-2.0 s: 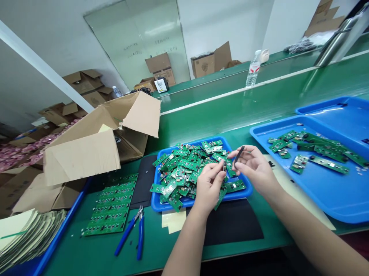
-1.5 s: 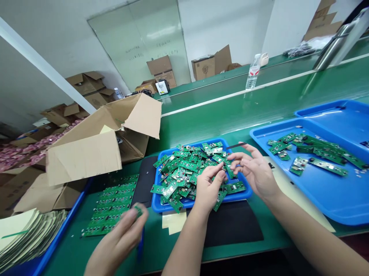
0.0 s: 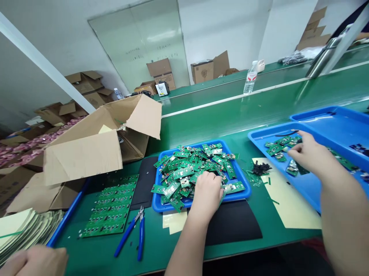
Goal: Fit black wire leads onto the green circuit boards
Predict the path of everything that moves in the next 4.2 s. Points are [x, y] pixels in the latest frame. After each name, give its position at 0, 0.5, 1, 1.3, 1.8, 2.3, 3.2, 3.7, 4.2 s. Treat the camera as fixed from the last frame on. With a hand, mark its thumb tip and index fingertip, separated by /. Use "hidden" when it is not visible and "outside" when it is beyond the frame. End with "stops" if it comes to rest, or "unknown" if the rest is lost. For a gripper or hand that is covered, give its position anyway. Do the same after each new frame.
narrow green circuit board: hidden [218, 175] [219, 175] [213, 172] [214, 176] [212, 176] [220, 184] [217, 182] [220, 183]
thin black strip: [287, 134] [280, 132] [273, 130] [243, 136] [221, 153] [220, 164] [225, 159] hidden hidden
left hand: [224, 187]/[226, 181] [200, 179]/[205, 171] [226, 175]/[220, 172] [223, 166]/[219, 169] [220, 172]/[217, 177] [223, 171]/[218, 176] [228, 172]/[230, 162] [209, 168]/[216, 165] [206, 168]/[215, 163]

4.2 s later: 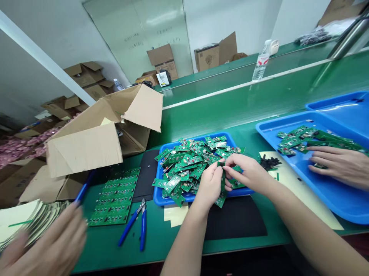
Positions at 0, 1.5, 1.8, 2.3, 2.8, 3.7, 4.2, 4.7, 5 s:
narrow green circuit board: [223, 179] [224, 176] [227, 174] [229, 164] [228, 165] [228, 162] [225, 163] [226, 163] [228, 164]
thin black strip: hidden hidden hidden [236, 153] [235, 157] [233, 166] [226, 164] [227, 163] [229, 163]
left hand: [208, 163]/[218, 157] [225, 164]/[229, 177] [228, 166]/[234, 176] [217, 169]/[225, 159] [102, 206]/[121, 191] [228, 170]/[225, 152] [226, 169]/[220, 152] [230, 171]/[228, 153] [232, 173]/[231, 156]
right hand: [226, 168]/[229, 173] [232, 160]/[229, 160] [235, 156]/[233, 145] [235, 160]/[237, 165] [236, 164]/[233, 159] [233, 165]/[239, 174] [232, 163]/[230, 162] [231, 163]/[232, 168] [232, 162]/[234, 167]

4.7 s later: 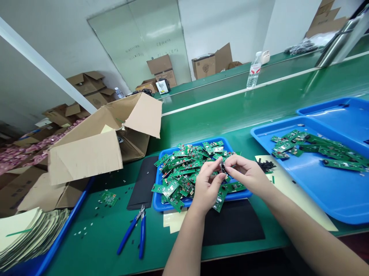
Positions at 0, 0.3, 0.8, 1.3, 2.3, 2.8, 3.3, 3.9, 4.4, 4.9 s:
narrow green circuit board: [223, 168] [225, 168] [228, 167] [229, 168] [227, 167] [227, 169] [225, 167] [228, 167] [223, 184] [222, 190]
thin black strip: [223, 167] [225, 168] [230, 157] [232, 159] hidden hidden hidden [233, 159] [226, 166] [225, 167]
left hand: [226, 175]/[224, 158] [228, 176]/[227, 161] [229, 179]/[230, 164] [228, 178]/[230, 163] [220, 173]/[224, 163] [227, 177]/[226, 162] [226, 175]/[223, 162] [224, 171]/[224, 161] [228, 173]/[229, 165] unknown
right hand: [227, 168]/[229, 173] [228, 166]/[230, 171] [241, 158]/[239, 153] [233, 165]/[235, 169] [232, 171]/[235, 176] [230, 172]/[237, 177] [228, 171]/[234, 175] [230, 164]/[234, 164] [230, 167]/[232, 157] [228, 165]/[229, 154]

